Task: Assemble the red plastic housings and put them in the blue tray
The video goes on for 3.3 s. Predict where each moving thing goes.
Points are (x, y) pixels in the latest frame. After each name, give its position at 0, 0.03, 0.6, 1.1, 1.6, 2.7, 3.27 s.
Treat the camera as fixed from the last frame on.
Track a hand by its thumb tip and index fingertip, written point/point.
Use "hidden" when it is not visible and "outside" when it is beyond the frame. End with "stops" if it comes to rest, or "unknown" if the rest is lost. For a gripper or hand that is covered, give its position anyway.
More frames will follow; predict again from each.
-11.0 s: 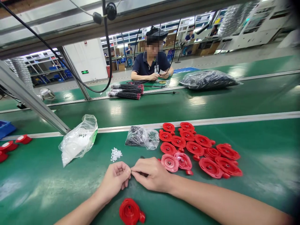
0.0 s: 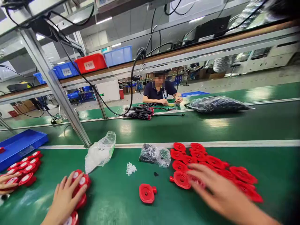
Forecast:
red housing cover with spout: (147, 193) (147, 193) (151, 195) (156, 179) (155, 172) (142, 190) (140, 190)
red housing base with white disc: (70, 220) (75, 221) (104, 221) (144, 210) (144, 187) (136, 186) (136, 187)
red housing base with white disc: (84, 181) (88, 182) (114, 169) stops
bunch of red housing bases with white discs: (76, 189) (81, 190) (101, 180) (102, 177) stops
left hand: (80, 188)/(81, 175) (84, 190)/(84, 176) (104, 192)/(104, 183) (141, 217)/(149, 215) (149, 198)/(144, 177) (144, 194)/(139, 191) (142, 197)/(141, 192)
right hand: (180, 187)/(172, 177) (180, 187)/(172, 177) (150, 207)/(143, 182) (153, 184)/(149, 174) (155, 171)/(150, 168) (152, 204)/(144, 180) (150, 206)/(141, 182)

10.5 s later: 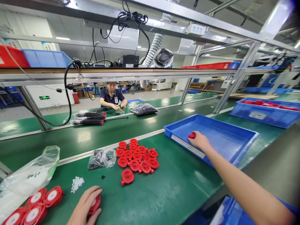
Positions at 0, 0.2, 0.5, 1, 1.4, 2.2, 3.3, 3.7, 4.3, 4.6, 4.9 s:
red housing base with white disc: (192, 137) (198, 140) stops
red housing cover with spout: (127, 177) (127, 177) (126, 179) (97, 209) (93, 211) (96, 189) (98, 177) (89, 202) (89, 204) (90, 204) (105, 146)
red housing base with white disc: (94, 204) (102, 198) (93, 195) (77, 195) (79, 189) (75, 189) (89, 198) (85, 203) (86, 205) (86, 204) (103, 150)
left hand: (95, 206)/(100, 191) (106, 206)/(107, 183) (101, 201)/(98, 183) (92, 194)/(86, 187) (90, 186)/(87, 182) (86, 186)/(82, 183) (100, 205)/(91, 200) (96, 210)/(96, 202) (97, 213)/(99, 203) (96, 205)/(94, 205) (90, 196)/(89, 177)

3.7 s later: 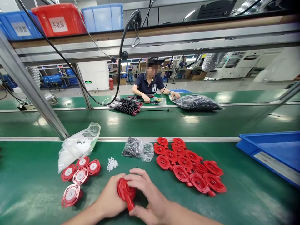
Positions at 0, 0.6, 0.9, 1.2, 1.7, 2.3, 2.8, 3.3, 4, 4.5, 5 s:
red housing cover with spout: (127, 190) (125, 191) (126, 191) (160, 140) outside outside hidden hidden hidden hidden hidden
red housing base with white disc: (122, 188) (121, 189) (122, 189) (160, 144) outside outside hidden hidden hidden hidden hidden
red housing cover with spout: (163, 162) (163, 162) (163, 162) (163, 162) (163, 162) (161, 160) (146, 166) (130, 166) (122, 186) (122, 187) (121, 188)
red housing base with white disc: (94, 167) (94, 167) (94, 167) (94, 167) (109, 175) (131, 187) (120, 178) (112, 169) (116, 184) (117, 186) (116, 188)
left hand: (131, 199)/(131, 190) (131, 202)/(134, 193) (129, 192)/(128, 192) (125, 180)/(124, 162) unknown
right hand: (133, 217)/(129, 185) (130, 218)/(125, 186) (127, 208)/(126, 184) (158, 149)/(156, 138) (242, 128)/(253, 127) (158, 168)/(163, 159) (139, 175)/(143, 174) (139, 178)/(128, 162) (128, 202)/(118, 179) (129, 202)/(119, 180) (128, 207)/(118, 182)

